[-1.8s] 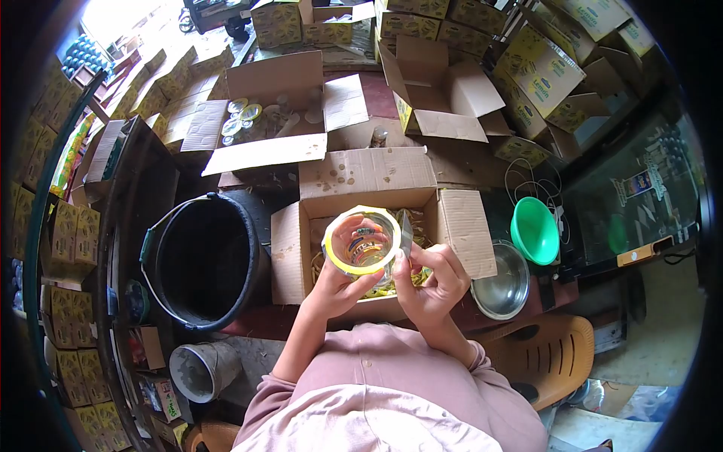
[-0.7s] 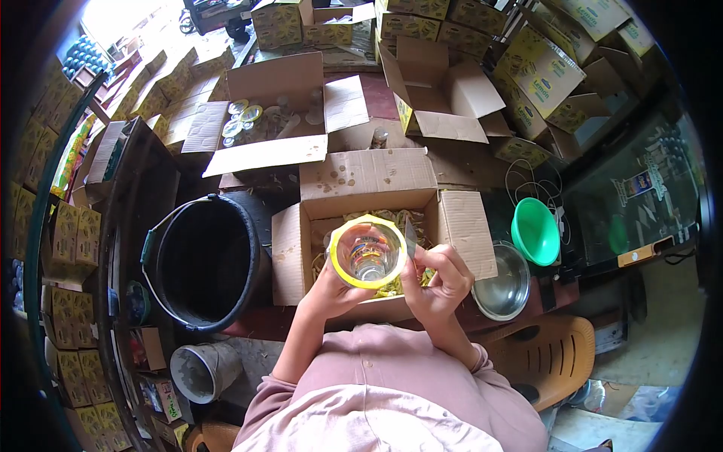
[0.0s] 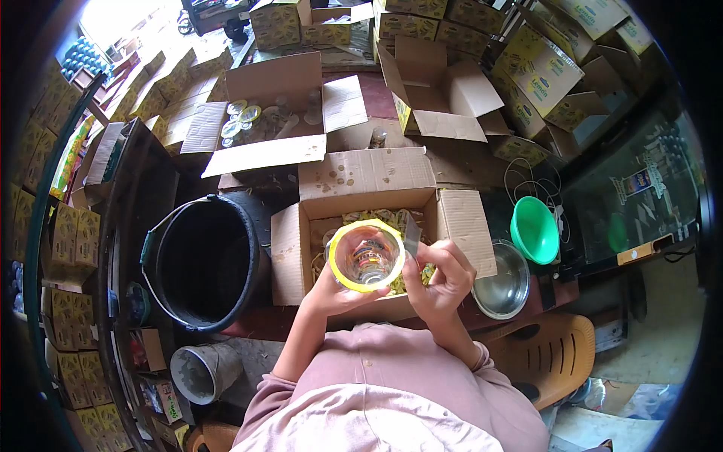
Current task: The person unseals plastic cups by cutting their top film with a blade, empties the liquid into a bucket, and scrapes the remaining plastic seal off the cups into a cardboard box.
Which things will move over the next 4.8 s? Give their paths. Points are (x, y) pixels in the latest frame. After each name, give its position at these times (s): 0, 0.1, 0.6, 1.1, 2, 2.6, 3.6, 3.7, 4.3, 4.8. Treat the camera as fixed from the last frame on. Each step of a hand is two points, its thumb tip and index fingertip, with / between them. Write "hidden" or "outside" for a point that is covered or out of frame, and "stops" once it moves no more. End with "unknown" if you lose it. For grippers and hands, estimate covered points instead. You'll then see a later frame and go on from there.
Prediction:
left hand: (387, 292)/(370, 229) (385, 290)/(366, 226) (391, 283)/(363, 224) (388, 285)/(366, 229) (382, 289)/(363, 236) (376, 284)/(365, 229) (384, 274)/(365, 223) (387, 274)/(364, 222) (383, 281)/(364, 226) (381, 276)/(366, 223)

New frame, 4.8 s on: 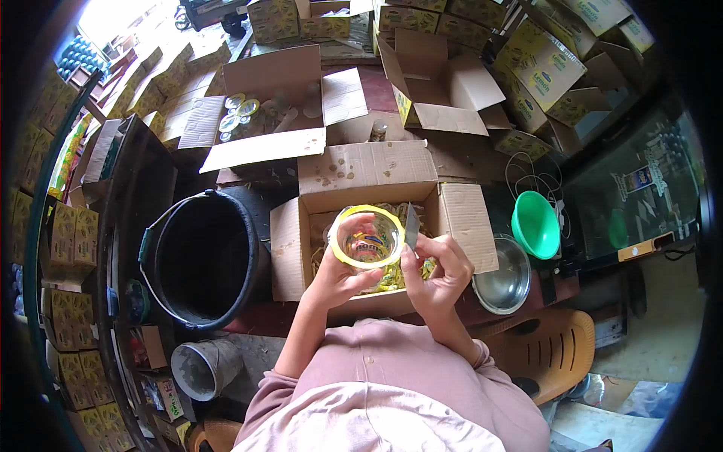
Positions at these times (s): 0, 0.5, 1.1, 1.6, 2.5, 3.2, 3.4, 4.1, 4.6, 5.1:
small knife with metal blade: (411, 229) (412, 232) (409, 230) (406, 237) (410, 241) (414, 229) (414, 229) (428, 233) (411, 239) (411, 238)
right hand: (407, 249)/(412, 234) (410, 249)/(414, 234) (411, 246)/(413, 229) (406, 254)/(415, 230) (405, 259)/(416, 239) (411, 247)/(421, 226) (410, 248)/(421, 225) (421, 251)/(436, 230) (407, 256)/(417, 236) (407, 252)/(416, 234)

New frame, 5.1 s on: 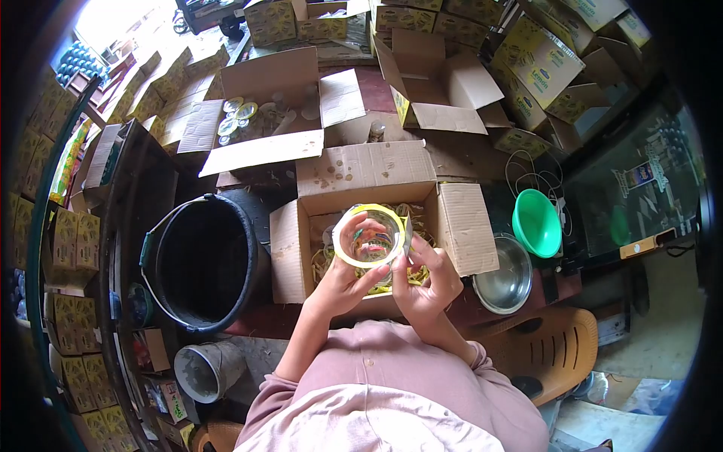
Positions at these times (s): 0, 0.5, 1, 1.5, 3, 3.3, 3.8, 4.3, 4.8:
clear plastic cup with yellow rim: (368, 238) (371, 247) (372, 252) (375, 252) (374, 251) (374, 254) (369, 252) (378, 265) (373, 248)
left hand: (390, 270)/(365, 214) (390, 281)/(372, 221) (391, 286)/(376, 226) (390, 288)/(378, 228) (386, 282)/(376, 231) (381, 285)/(377, 234) (387, 286)/(376, 234) (385, 297)/(385, 249) (389, 280)/(370, 228)

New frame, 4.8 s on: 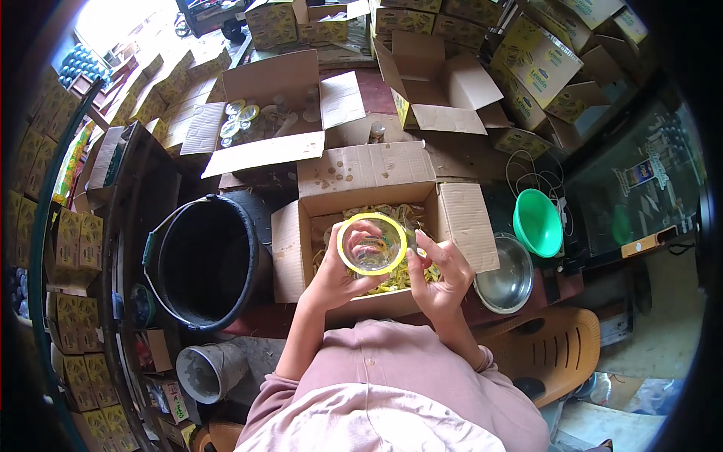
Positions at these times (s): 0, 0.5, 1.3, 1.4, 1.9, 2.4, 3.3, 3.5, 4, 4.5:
clear plastic cup with yellow rim: (372, 245) (374, 251) (371, 257) (368, 255) (366, 257) (359, 250) (362, 250) (367, 255) (372, 264) (353, 249)
small knife with metal blade: (410, 238) (409, 241) (404, 237) (404, 239) (400, 242) (409, 228) (395, 233) (398, 228) (398, 234) (397, 249)
left hand: (387, 277)/(368, 225) (379, 280)/(372, 229) (382, 291)/(376, 236) (380, 288)/(372, 235) (374, 291)/(371, 238) (370, 284)/(369, 230) (382, 281)/(368, 224) (381, 288)/(374, 229) (383, 298)/(384, 242) (371, 284)/(364, 227)
right hand: (411, 252)/(417, 233) (411, 253)/(413, 234) (408, 256)/(410, 232) (408, 257)/(409, 233) (406, 257)/(404, 233) (412, 245)/(415, 222) (398, 247)/(400, 225) (401, 245)/(404, 221) (403, 252)/(404, 228) (404, 253)/(417, 206)

